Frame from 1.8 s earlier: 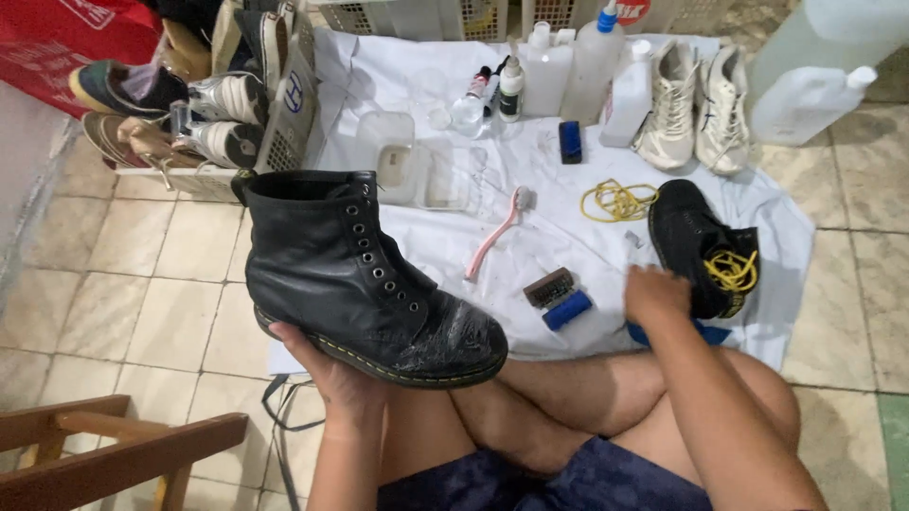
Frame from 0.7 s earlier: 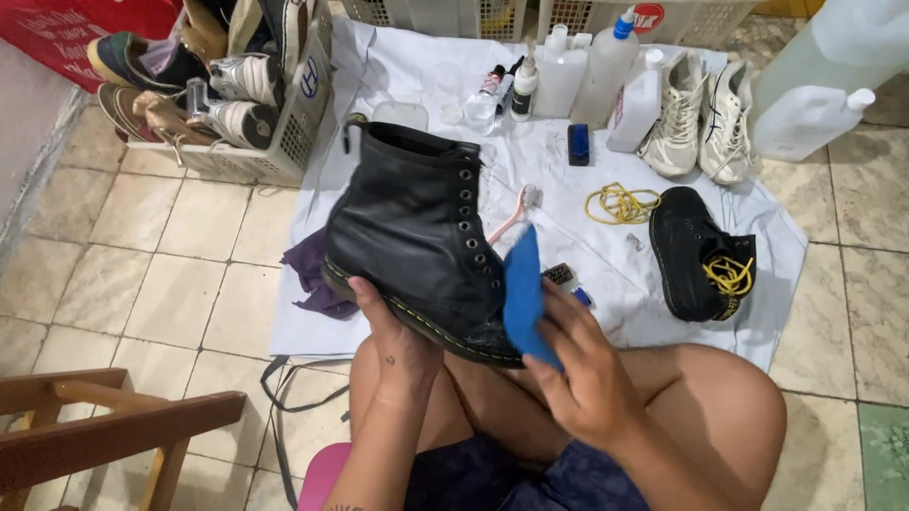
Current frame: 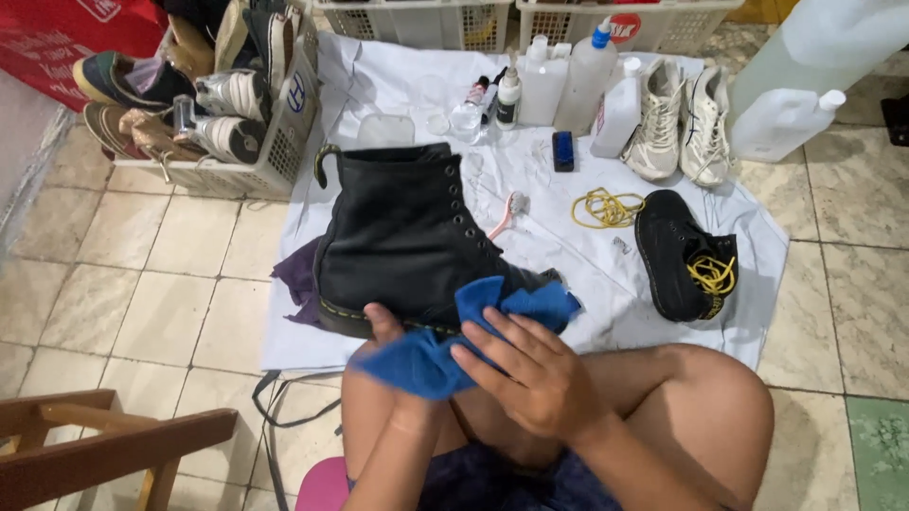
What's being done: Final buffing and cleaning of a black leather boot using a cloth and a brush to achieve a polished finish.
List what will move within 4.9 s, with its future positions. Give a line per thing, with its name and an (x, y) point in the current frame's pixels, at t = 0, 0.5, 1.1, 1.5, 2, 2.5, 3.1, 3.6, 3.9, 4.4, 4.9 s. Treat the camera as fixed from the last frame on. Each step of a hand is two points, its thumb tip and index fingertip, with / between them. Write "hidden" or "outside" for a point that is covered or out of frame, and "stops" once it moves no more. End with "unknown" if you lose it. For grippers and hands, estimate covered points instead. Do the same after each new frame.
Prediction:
black leather ankle boot without laces: (412, 248) (439, 266) (422, 250) (456, 247) (466, 247) (465, 245) (451, 232) (463, 223) (455, 220) (477, 219) (474, 222)
blue cloth: (457, 338) (562, 338) (513, 357) (528, 350) (541, 347) (558, 341) (547, 332) (537, 320) (554, 291) (565, 300) (549, 313)
left hand: (372, 308)/(400, 271) (365, 300)/(395, 260) (358, 305)/(392, 253) (393, 304)/(417, 258) (390, 295)/(432, 248) (397, 292)/(422, 244) (390, 292)/(414, 251) (401, 283)/(414, 252) (401, 272)/(399, 239) (436, 274)/(418, 240) (419, 270)/(418, 234)
right hand: (500, 380)/(456, 351) (576, 304)/(554, 241) (525, 370)/(539, 297) (524, 375)/(581, 261) (531, 409)/(564, 268) (530, 360)/(567, 266) (526, 347)/(574, 271) (536, 324)/(566, 248) (569, 303)/(578, 255) (586, 297)/(586, 246) (557, 304)/(563, 248)

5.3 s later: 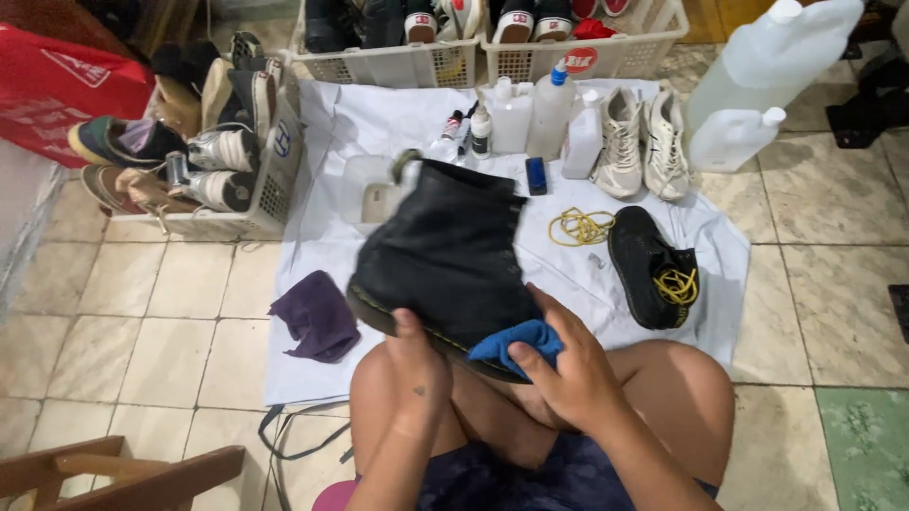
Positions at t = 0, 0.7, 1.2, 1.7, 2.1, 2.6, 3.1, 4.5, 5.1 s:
black leather ankle boot without laces: (447, 263) (419, 262) (420, 265) (443, 258) (401, 265) (397, 257) (457, 268) (346, 238) (353, 250)
blue cloth: (517, 345) (517, 310) (495, 303) hidden (529, 308) (504, 308) (403, 299) (587, 286) (595, 300)
left hand: (397, 312)/(397, 281) (360, 306)/(379, 264) (356, 310)/(381, 265) (432, 312)/(411, 294) (353, 315)/(375, 268) (373, 310)/(351, 275) (450, 322)/(405, 292) (325, 274)/(304, 255) (312, 291)/(318, 269)
right hand: (517, 344)/(531, 287) (548, 325)/(542, 286) (536, 343)/(532, 302) (522, 339)/(539, 306) (569, 309)/(579, 298) (556, 324)/(558, 301) (501, 355)/(488, 316) (599, 313)/(602, 297) (540, 307)/(531, 285)

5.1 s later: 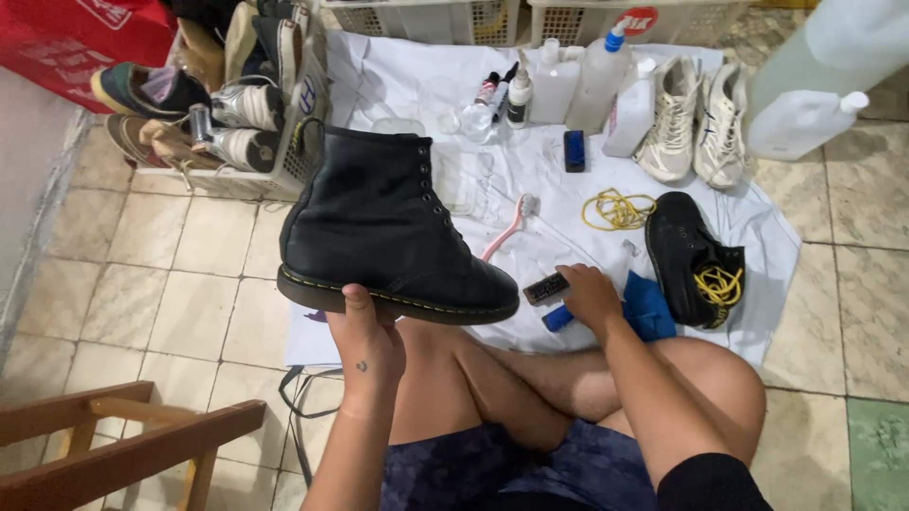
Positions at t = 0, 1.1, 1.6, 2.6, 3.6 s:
black leather ankle boot without laces: (384, 234) (417, 269) (423, 263) (414, 260) (433, 259)
wooden shoe brush with dark bristles: (547, 288) (617, 277) (566, 323) (527, 371) (487, 355)
left hand: (341, 280)/(346, 251) (331, 267)/(400, 229) (339, 267)/(398, 218) (333, 260)/(394, 213) (343, 280)/(392, 219)
right hand: (567, 293)/(559, 269) (664, 274)/(625, 244) (548, 361)/(562, 308) (526, 436)/(535, 378) (528, 345)/(548, 297)

